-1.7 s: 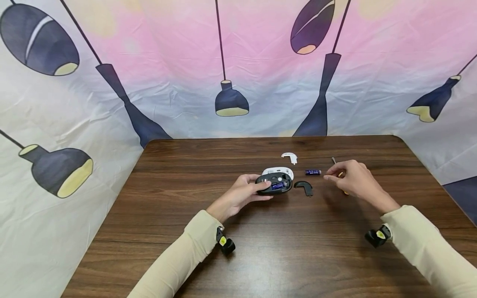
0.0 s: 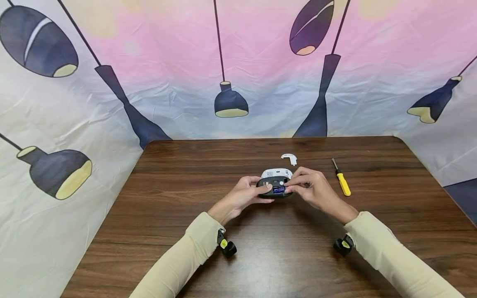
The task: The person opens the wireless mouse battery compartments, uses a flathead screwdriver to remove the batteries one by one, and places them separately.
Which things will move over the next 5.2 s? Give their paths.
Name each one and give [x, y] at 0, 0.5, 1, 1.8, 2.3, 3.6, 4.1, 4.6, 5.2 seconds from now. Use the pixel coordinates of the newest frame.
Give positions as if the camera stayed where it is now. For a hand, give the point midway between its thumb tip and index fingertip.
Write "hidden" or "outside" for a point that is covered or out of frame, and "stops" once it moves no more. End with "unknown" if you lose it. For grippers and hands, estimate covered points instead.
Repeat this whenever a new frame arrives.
blue battery: [279, 190] [278, 189] [277, 190] [279, 189] [281, 188] [320, 181] [322, 187] stops
right hand: [279, 190] [279, 189] [278, 190] [280, 188] [283, 187] [323, 179] [324, 185] stops

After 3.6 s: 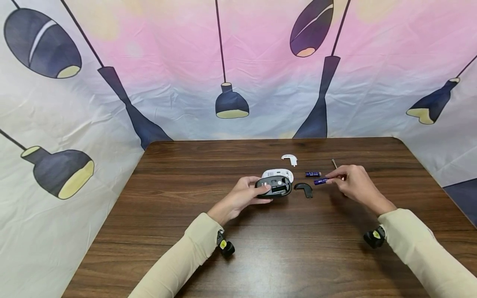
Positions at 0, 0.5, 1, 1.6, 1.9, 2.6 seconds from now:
black wireless mouse: [274, 186] [273, 187] [272, 186] [274, 188] [274, 190] [274, 198]
left hand: [263, 185] [263, 185] [262, 185] [263, 187] [264, 188] [266, 195]

